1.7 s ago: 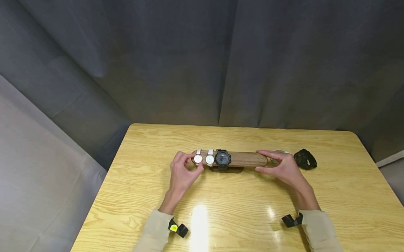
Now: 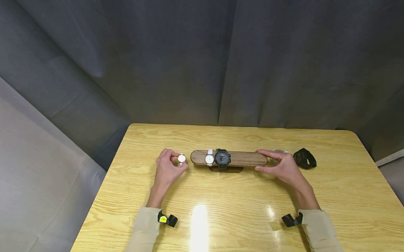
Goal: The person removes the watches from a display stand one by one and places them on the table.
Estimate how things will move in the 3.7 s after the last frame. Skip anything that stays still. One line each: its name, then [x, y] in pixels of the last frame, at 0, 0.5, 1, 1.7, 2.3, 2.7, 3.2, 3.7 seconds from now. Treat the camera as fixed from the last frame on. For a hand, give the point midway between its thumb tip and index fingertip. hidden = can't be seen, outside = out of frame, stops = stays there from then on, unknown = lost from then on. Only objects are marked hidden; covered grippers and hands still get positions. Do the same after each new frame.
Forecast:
small white watch with rose-gold case: [182, 159] [180, 162] [177, 163] [173, 162] stops
left hand: [188, 160] [185, 164] [183, 164] [190, 153] [206, 157] [213, 159] stops

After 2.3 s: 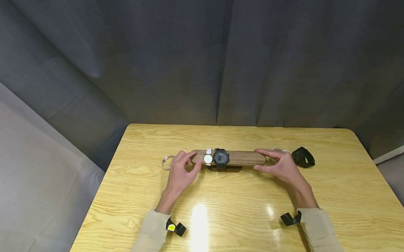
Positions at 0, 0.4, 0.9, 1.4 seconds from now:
left hand: [205, 157] [211, 159] stops

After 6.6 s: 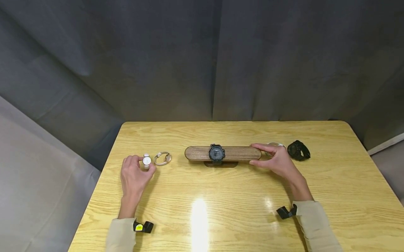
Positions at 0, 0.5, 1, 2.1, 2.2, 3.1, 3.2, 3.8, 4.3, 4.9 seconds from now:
left hand: [154, 162] [154, 162] [153, 163] [165, 155] [168, 155] [215, 153] [218, 154] [222, 155] [221, 155] [219, 155]

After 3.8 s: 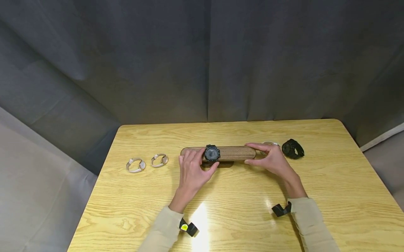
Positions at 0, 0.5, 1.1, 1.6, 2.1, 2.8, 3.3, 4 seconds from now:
black sports watch: [212, 153] [211, 154] [209, 154] [207, 154] [205, 153] [203, 154] [201, 154] [196, 153]
left hand: [217, 155] [216, 155] [214, 155] [213, 154] [212, 155] [209, 154] [207, 155] [203, 154]

